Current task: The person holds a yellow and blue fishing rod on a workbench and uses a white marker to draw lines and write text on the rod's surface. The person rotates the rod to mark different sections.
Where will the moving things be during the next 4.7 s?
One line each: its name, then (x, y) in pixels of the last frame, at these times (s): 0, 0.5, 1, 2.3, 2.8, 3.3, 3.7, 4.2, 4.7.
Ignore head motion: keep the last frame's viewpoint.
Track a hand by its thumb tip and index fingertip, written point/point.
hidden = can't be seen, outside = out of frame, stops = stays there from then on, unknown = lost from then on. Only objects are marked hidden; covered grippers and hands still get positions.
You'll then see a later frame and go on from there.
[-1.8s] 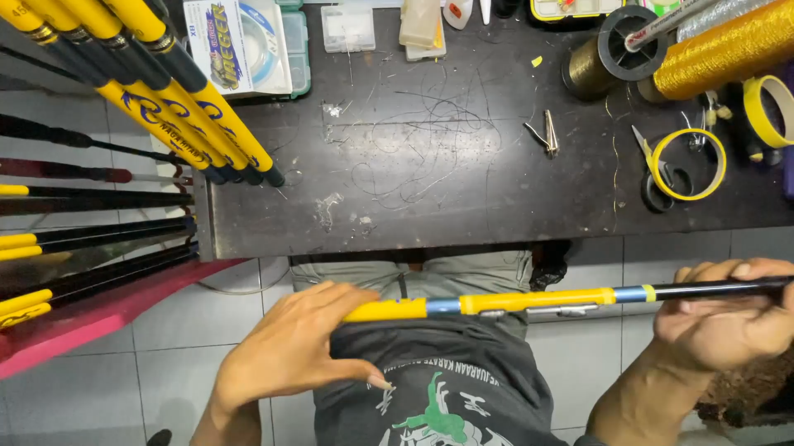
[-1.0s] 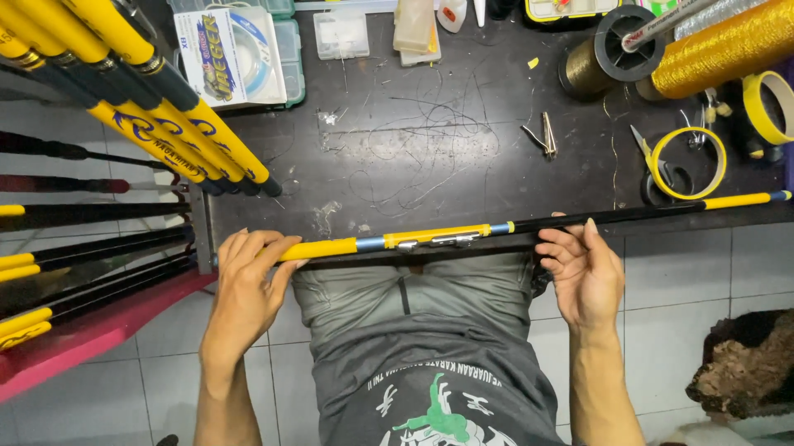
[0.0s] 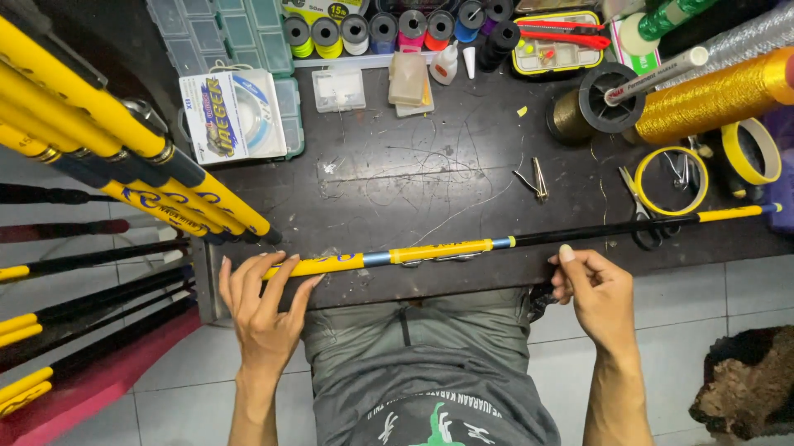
white permanent marker: (656, 77) (656, 77) (744, 37) (540, 198) (533, 217) (521, 255) (526, 241) (619, 229) (714, 197)
black marker cap: hidden hidden hidden (456, 194) (448, 218) (433, 271) (434, 255) (401, 219) (337, 167)
left hand: (315, 277)/(297, 259) (308, 294)/(308, 269) (305, 282)/(304, 261) (308, 269)/(303, 255) (374, 281)/(353, 254) (439, 279)/(434, 257) (429, 260)/(437, 249) (401, 219)/(400, 221) (343, 172)/(341, 158)
right hand: (563, 251)/(551, 264) (674, 128)/(689, 115) outside/(777, 9) (556, 202)/(529, 185) (540, 224)/(517, 204) (500, 265)/(473, 243) (494, 248)/(475, 236) (584, 230)/(567, 211) (782, 207)/(725, 199)

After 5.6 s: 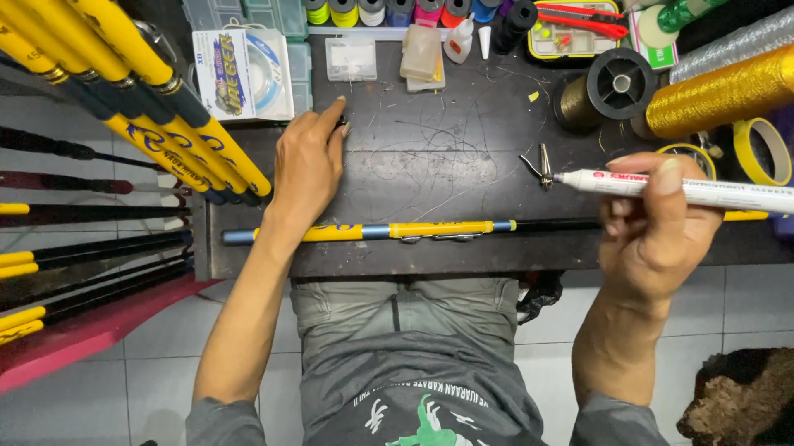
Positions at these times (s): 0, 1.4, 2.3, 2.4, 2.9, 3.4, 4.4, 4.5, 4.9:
yellow, blue and black fishing rod: (481, 227) (478, 236) (478, 232) (484, 227) (466, 222) (453, 209) stops
white permanent marker: (680, 191) (570, 229) (632, 224) (646, 221) (588, 219) (577, 202) (549, 209) (544, 209) (550, 207)
left hand: (339, 129)/(341, 97) (340, 257)/(334, 240) (298, 254)/(279, 232) (293, 249)/(273, 229) (309, 241)/(292, 229) (318, 225)/(308, 211) (325, 226)/(310, 211) stops
right hand: (668, 167)/(625, 174) (556, 233)/(547, 205) (594, 214)/(603, 194) (610, 208)/(617, 187) (556, 215)/(563, 194) (564, 215)/(555, 161) (484, 208)/(487, 200) (478, 206)/(483, 202) (490, 196)/(489, 189)

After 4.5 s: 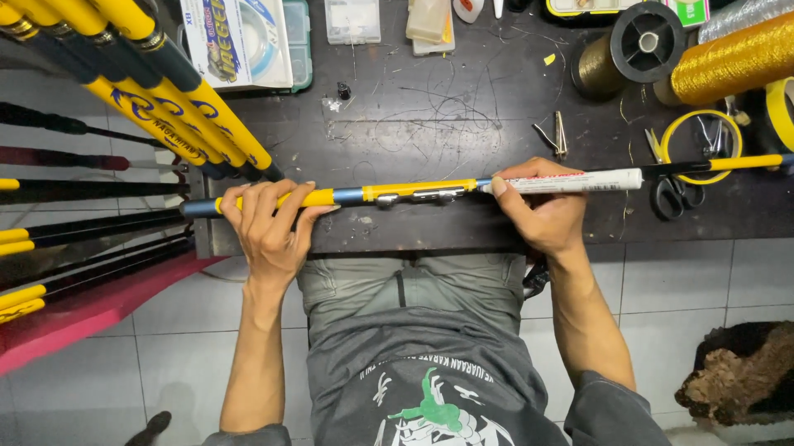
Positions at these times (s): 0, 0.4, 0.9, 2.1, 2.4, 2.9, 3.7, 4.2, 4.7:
white permanent marker: (561, 182) (568, 180) (567, 188) (551, 199) (552, 199) (554, 198) (553, 200) (553, 200) (560, 197)
right hand: (491, 180)/(496, 176) (504, 168)/(503, 162) (497, 181)/(497, 170) (484, 184)/(489, 186) (487, 184)/(490, 186) (488, 184)/(490, 188) (485, 187)/(489, 189) (485, 188)/(489, 191) (494, 183)/(494, 171)

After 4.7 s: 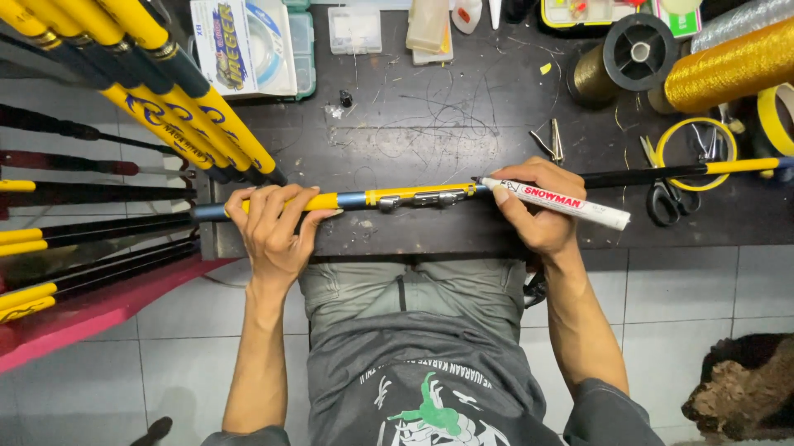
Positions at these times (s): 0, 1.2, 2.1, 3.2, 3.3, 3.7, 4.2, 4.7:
right hand: (489, 187)/(489, 176) (484, 182)/(488, 186) (486, 185)/(492, 194) stops

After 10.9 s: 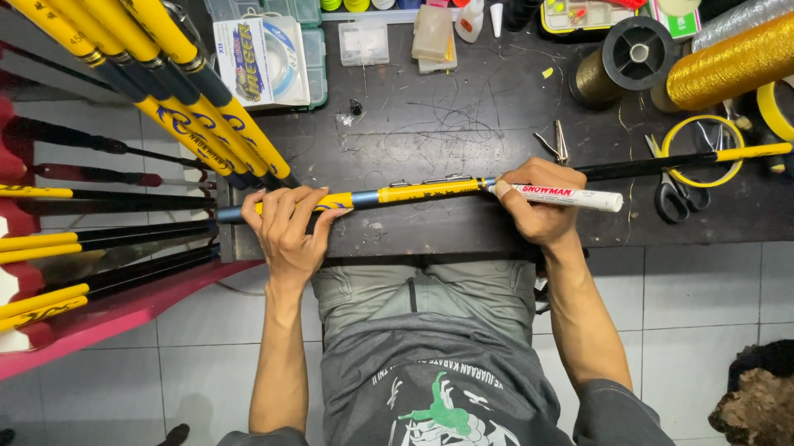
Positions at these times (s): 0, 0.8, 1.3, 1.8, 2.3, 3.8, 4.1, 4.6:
white permanent marker: (553, 195) (568, 176) (556, 182) stops
right hand: (491, 180)/(499, 190) (508, 161)/(507, 167) (494, 173)/(499, 182) stops

